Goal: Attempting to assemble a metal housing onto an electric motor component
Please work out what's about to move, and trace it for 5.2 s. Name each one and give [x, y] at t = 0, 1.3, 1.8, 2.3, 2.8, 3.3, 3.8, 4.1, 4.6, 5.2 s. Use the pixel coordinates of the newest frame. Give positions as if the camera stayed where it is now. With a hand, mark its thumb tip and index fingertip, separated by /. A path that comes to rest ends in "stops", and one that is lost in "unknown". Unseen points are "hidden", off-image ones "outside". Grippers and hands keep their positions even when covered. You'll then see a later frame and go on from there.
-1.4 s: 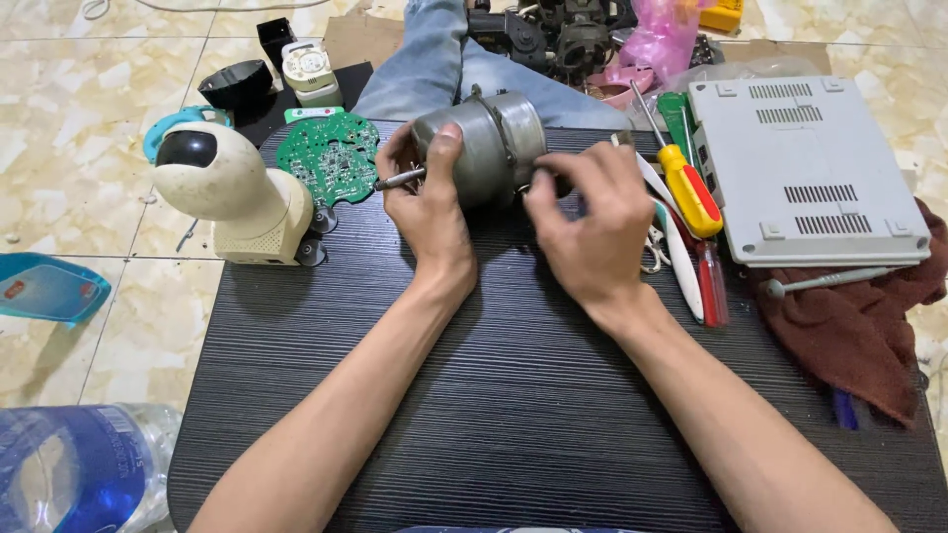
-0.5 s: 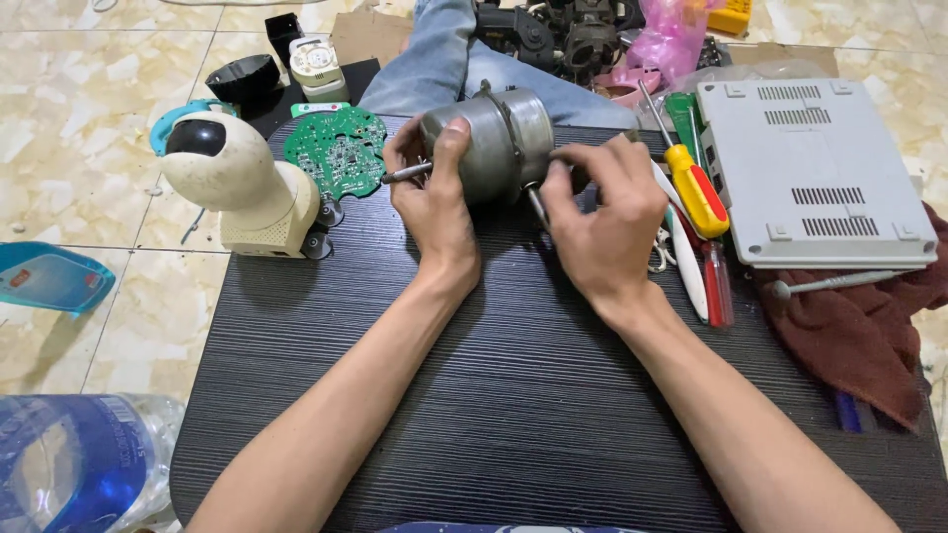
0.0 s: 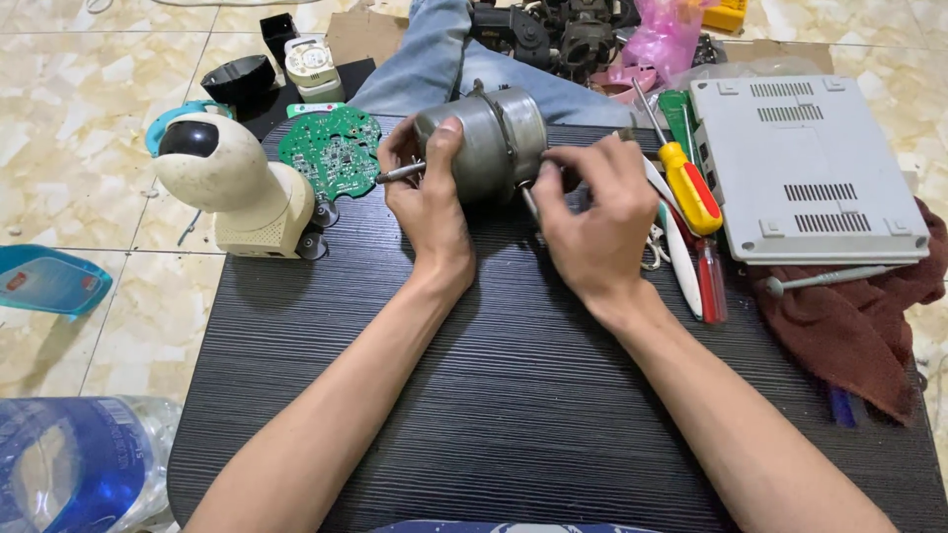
gray metal electric motor: [483, 144] [485, 155] [492, 145] [495, 150] [500, 144] [504, 142] [504, 143] [503, 142] stops
small dark piece of sandpaper: [567, 176] [554, 156] [552, 142] [554, 147] [554, 153] [580, 206] [572, 219] [545, 149] [540, 175] [538, 154]
left hand: [456, 124]/[418, 116] [458, 124]/[430, 114] [486, 120]/[422, 113] [455, 111]/[449, 103] [487, 87]/[474, 105] [484, 92]/[466, 105] [482, 93]/[468, 109] [485, 90]/[466, 106] [476, 96]/[446, 119] [487, 81]/[446, 113]
right hand: [549, 164]/[546, 161] [551, 152]/[544, 144] [551, 155]/[554, 129] [553, 169]/[551, 141] [556, 171]/[557, 152] [549, 182]/[542, 160] [538, 194]/[526, 176] [550, 173]/[549, 145] [547, 186]/[542, 171] [544, 177]/[541, 151]

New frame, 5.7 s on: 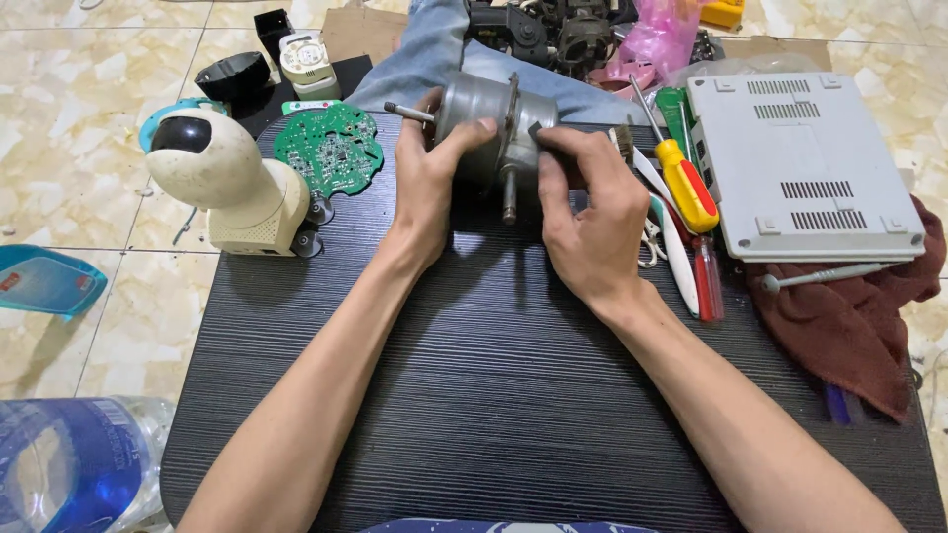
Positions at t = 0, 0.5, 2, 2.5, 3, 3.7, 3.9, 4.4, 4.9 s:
gray metal electric motor: [498, 132] [501, 125] [506, 132] [505, 137] [498, 141] [496, 139] [492, 138] [489, 146] [483, 148]
small dark piece of sandpaper: [538, 136] [553, 124] hidden hidden hidden hidden hidden hidden [556, 143]
left hand: [484, 130]/[451, 90] [488, 106]/[457, 95] [501, 92]/[462, 116] [519, 118]/[461, 115] [497, 118]/[459, 132] [490, 114]/[457, 99] [486, 111]/[449, 94] [489, 120]/[438, 106] [504, 128]/[424, 122]
right hand: [546, 161]/[543, 134] [563, 149]/[561, 121] [556, 161]/[572, 121] [569, 145]/[573, 115] [558, 154]/[565, 126] [553, 160]/[558, 149] [571, 151]/[575, 142] [554, 157]/[560, 133] [551, 142]/[552, 129]

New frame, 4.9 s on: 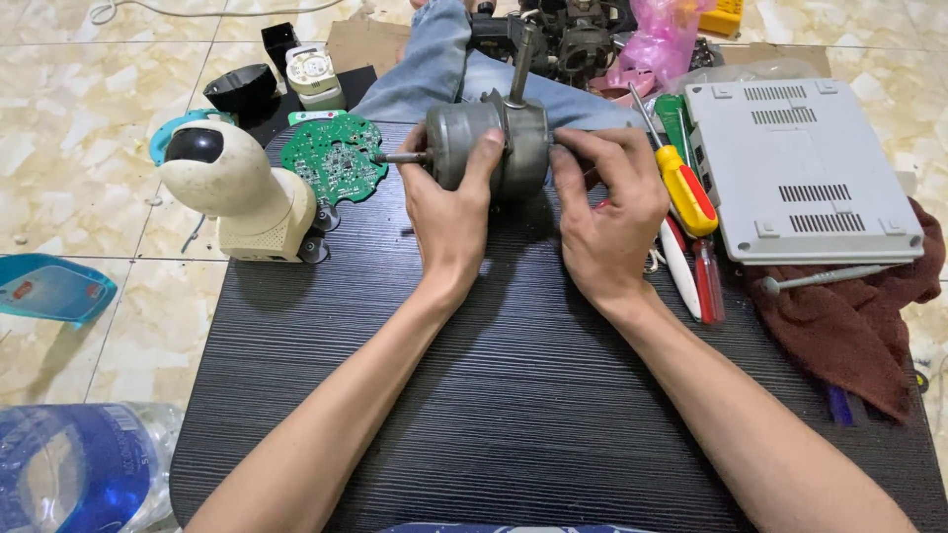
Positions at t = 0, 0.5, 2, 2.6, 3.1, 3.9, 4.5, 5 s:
gray metal electric motor: [487, 150] [491, 152] [488, 174] stops
left hand: [507, 130]/[429, 125] [454, 125]/[434, 125] [479, 184]/[471, 104] [490, 181]/[502, 113] [487, 181]/[505, 107] [492, 178]/[502, 107] [491, 179]/[501, 110] [485, 173]/[502, 106]
right hand: [553, 144]/[554, 131] [548, 152]/[547, 136] [548, 164]/[543, 132] [546, 167]/[540, 140] [534, 178]/[521, 149] [552, 154]/[535, 130] [529, 179]/[511, 158] [534, 179]/[519, 146]

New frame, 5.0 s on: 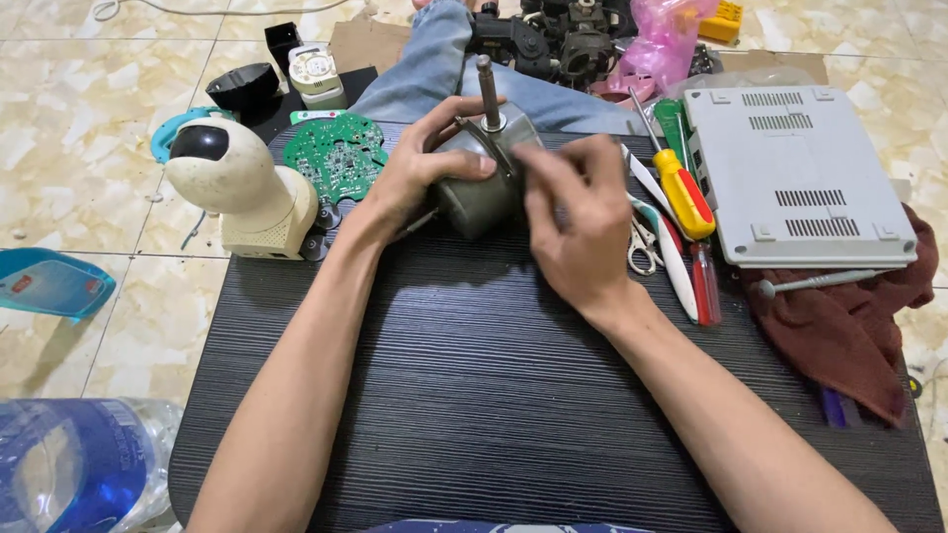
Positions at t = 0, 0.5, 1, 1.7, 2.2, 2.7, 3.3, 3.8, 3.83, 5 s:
right hand: [532, 178]/[518, 146] [541, 167]/[524, 135] [544, 155]/[523, 119] [551, 154]/[534, 118] [543, 158]/[531, 119] [525, 178]/[505, 134] [540, 166]/[517, 119] [529, 168]/[506, 131] [535, 164]/[514, 126] [549, 159]/[542, 135]

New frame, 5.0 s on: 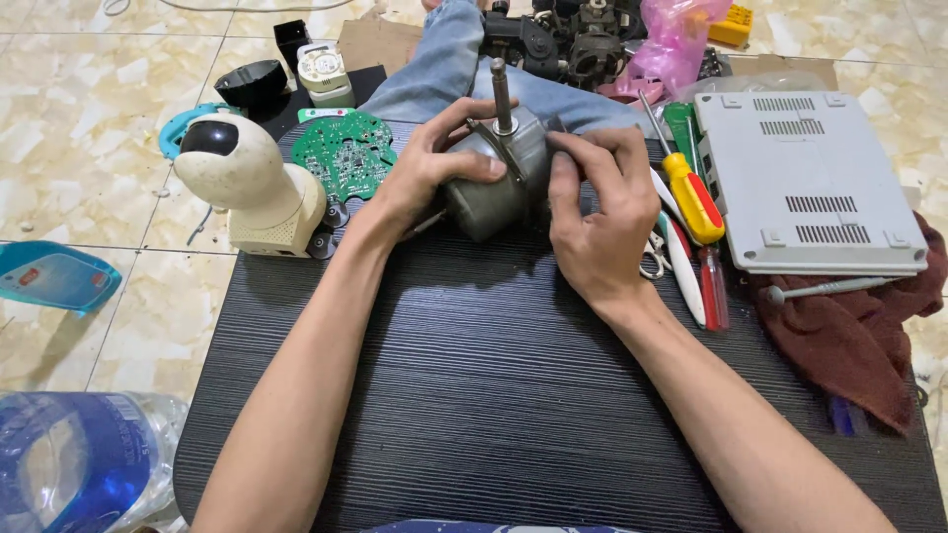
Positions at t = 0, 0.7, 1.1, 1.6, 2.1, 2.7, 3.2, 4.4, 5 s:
small dark piece of sandpaper: [555, 130] [547, 163] hidden hidden hidden hidden hidden [558, 225] [571, 220]
right hand: [558, 160]/[552, 136] [541, 175]/[542, 135] [543, 180]/[529, 151] [552, 179]/[539, 138] [554, 166]/[541, 135] [544, 186]/[527, 148] [559, 171]/[545, 137] [532, 192]/[523, 158] [552, 187]/[535, 150]

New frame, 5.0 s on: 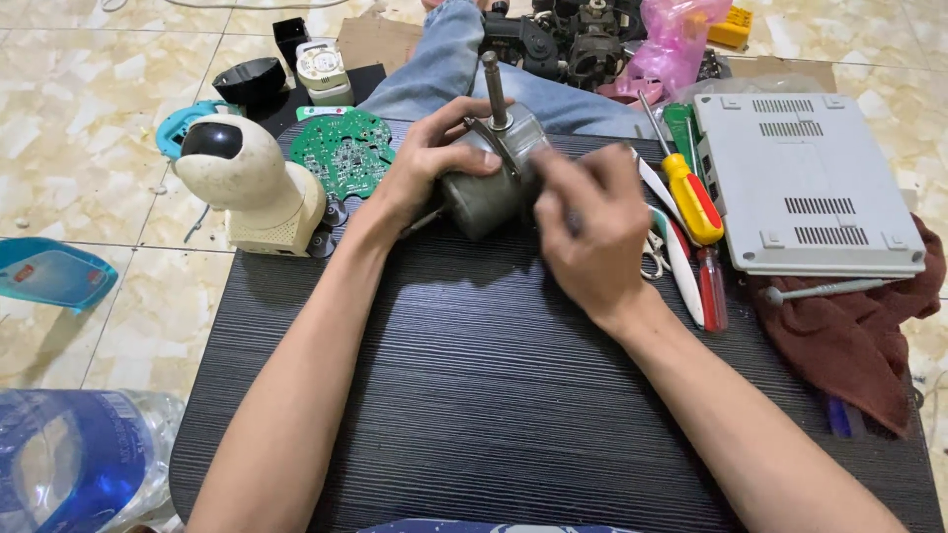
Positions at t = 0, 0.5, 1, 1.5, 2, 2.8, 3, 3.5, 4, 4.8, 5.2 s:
small dark piece of sandpaper: [572, 219] [564, 226] [581, 212] [564, 224] [568, 223] [556, 235] [557, 238] [569, 227] [579, 212] hidden hidden
left hand: [485, 168]/[509, 108] [485, 166]/[509, 106] [482, 168]/[507, 109] [482, 166]/[506, 107] [483, 166]/[507, 107] [482, 165]/[506, 107] [482, 166]/[507, 108] [483, 166]/[508, 107] [496, 167]/[508, 110] [521, 211]/[500, 116] [524, 184]/[513, 135]
right hand: [552, 185]/[537, 149] [540, 190]/[529, 161] [562, 180]/[549, 147] [544, 196]/[536, 156] [546, 197]/[531, 159] [535, 202]/[524, 173] [534, 204]/[523, 177] [545, 199]/[532, 166] [557, 188]/[547, 155] [568, 179]/[559, 142] [563, 177]/[557, 137]

